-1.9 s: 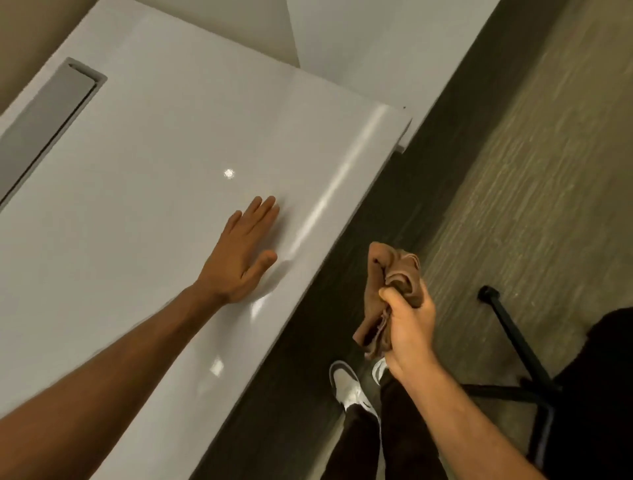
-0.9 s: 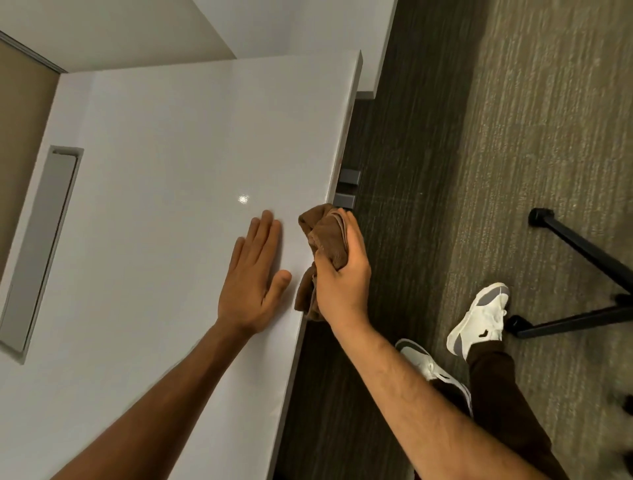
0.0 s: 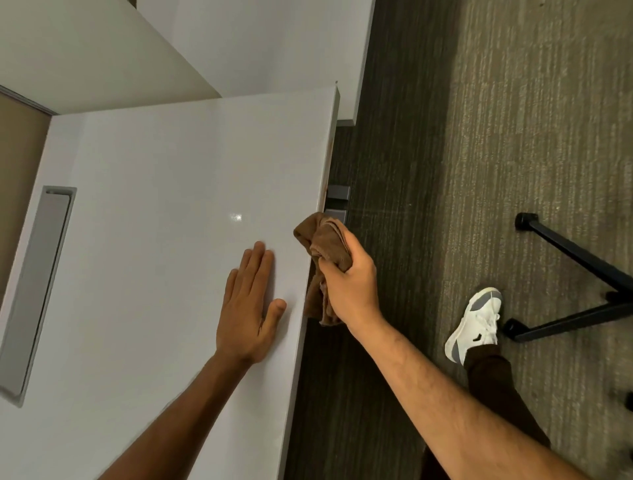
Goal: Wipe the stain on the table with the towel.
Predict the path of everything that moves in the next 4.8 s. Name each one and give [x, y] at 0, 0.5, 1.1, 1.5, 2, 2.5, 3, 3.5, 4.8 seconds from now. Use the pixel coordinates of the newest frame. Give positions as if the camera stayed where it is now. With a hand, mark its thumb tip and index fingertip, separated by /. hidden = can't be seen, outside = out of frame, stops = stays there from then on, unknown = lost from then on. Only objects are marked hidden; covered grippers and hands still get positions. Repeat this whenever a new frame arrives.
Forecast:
brown towel: [323, 252] [330, 286] [319, 243] [326, 207] [327, 236] [348, 154] [328, 203] [326, 206] [335, 155]
left hand: [281, 292]/[264, 250] [282, 226]/[275, 207] [295, 192]/[286, 160] [297, 191]/[286, 160] [296, 194]/[287, 160] [296, 193]/[286, 160] [299, 190]/[288, 160] [297, 192]/[287, 162] [297, 197]/[288, 161]
right hand: [319, 255]/[330, 221] [325, 282]/[340, 244] [309, 241]/[330, 209] [319, 209]/[334, 179] [315, 232]/[327, 202] [343, 146]/[357, 127] [309, 216]/[341, 176] [310, 211]/[340, 174] [320, 166]/[345, 128]

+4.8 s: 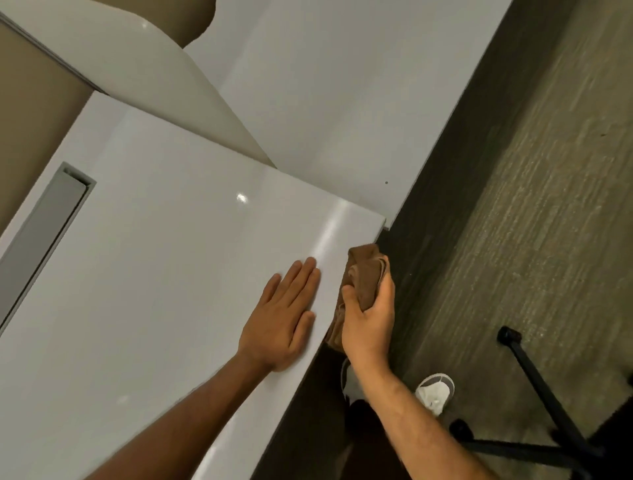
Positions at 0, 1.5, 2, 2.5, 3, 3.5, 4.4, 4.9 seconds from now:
brown towel: [361, 283] [303, 158] [314, 179] [354, 191] [298, 167] [351, 192] [288, 167] [330, 184]
left hand: [311, 307]/[314, 266] [306, 199]/[272, 176] stops
right hand: [343, 289]/[379, 259] [303, 162]/[286, 144] [317, 187]/[299, 170] [353, 202]/[332, 178] [293, 167]/[285, 166] [355, 209]/[338, 179] [283, 170]/[278, 159] [328, 197]/[319, 179]

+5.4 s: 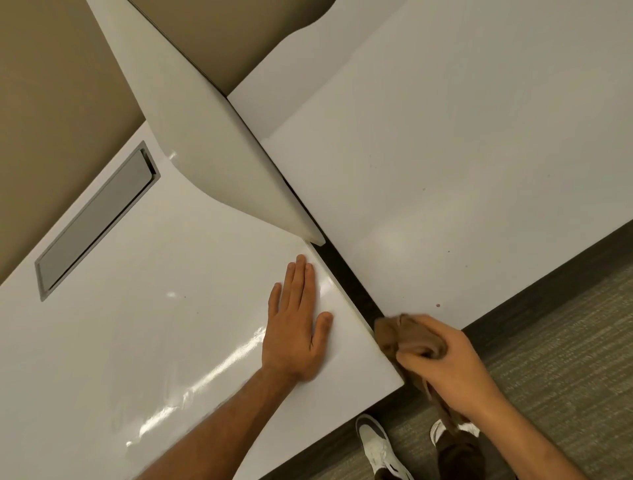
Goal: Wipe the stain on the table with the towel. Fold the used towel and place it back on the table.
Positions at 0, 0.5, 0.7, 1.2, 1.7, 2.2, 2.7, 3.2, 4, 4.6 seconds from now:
brown towel: [408, 341] [350, 287] [387, 340] [349, 435] outside [281, 371] [169, 319] [166, 472] outside outside
left hand: [327, 307]/[306, 264] [320, 306]/[307, 265] [319, 305]/[304, 265] [262, 404]/[263, 357] [208, 446]/[205, 398] [157, 425]/[146, 387] [152, 426]/[134, 389] [120, 452]/[122, 402] outside outside
right hand: [395, 357]/[389, 329] [343, 298]/[345, 269] [376, 347]/[380, 320] [352, 428]/[381, 409] outside [268, 372]/[289, 340] [166, 340]/[158, 298] outside/[140, 463] outside outside

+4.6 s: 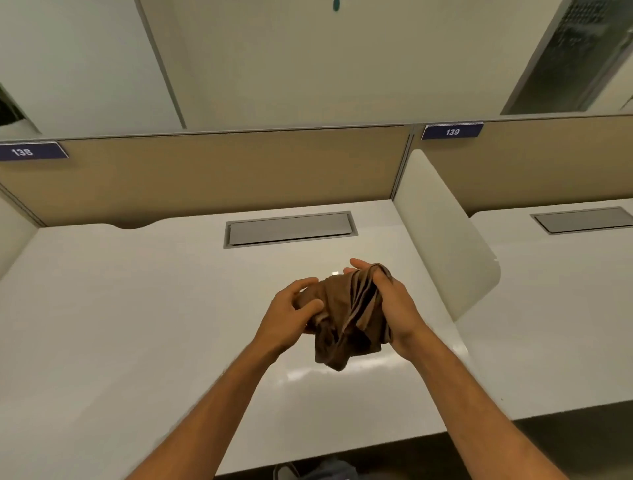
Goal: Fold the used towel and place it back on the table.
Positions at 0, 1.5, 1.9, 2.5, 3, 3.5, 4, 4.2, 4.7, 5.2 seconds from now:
brown towel: [348, 315] [384, 276] [373, 288] [326, 286] [334, 289] [351, 298] [341, 336] [343, 334] [338, 313] [335, 315]
left hand: [320, 299]/[319, 279] [337, 282]/[345, 281] [330, 257]/[340, 265] [288, 247]/[295, 251] [318, 281]/[318, 290] [276, 313]/[280, 316] [287, 325]/[291, 308] [276, 303]/[285, 303] [275, 277]/[279, 274] [309, 359]/[299, 321]
right hand: [373, 267]/[351, 261] [391, 227]/[378, 230] [393, 249]/[396, 238] [343, 272]/[337, 277] [318, 222]/[313, 233] [361, 249]/[356, 261] [388, 278]/[388, 285] [390, 293]/[382, 292] [385, 264]/[382, 265] [391, 326]/[402, 321]

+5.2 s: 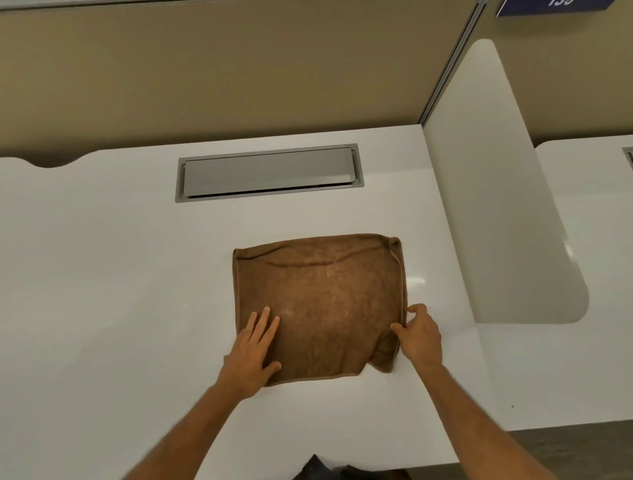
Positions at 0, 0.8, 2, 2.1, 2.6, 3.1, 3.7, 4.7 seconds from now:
brown towel: [319, 307] [287, 313] [273, 302] [271, 292] [272, 262] [252, 259] [250, 265] [421, 258]
left hand: [282, 363]/[271, 314] [320, 280]/[313, 242] [256, 372]/[256, 350] [245, 341]/[248, 332] [247, 250]/[244, 232] [245, 243]/[247, 241] [252, 271]/[240, 265] [408, 285]/[394, 256]
right hand: [391, 326]/[406, 317] [305, 320]/[307, 307] [296, 335]/[290, 333] [296, 310]/[291, 309] [306, 246]/[318, 249] [254, 270]/[257, 247] [251, 281]/[272, 265] [437, 279]/[448, 264]

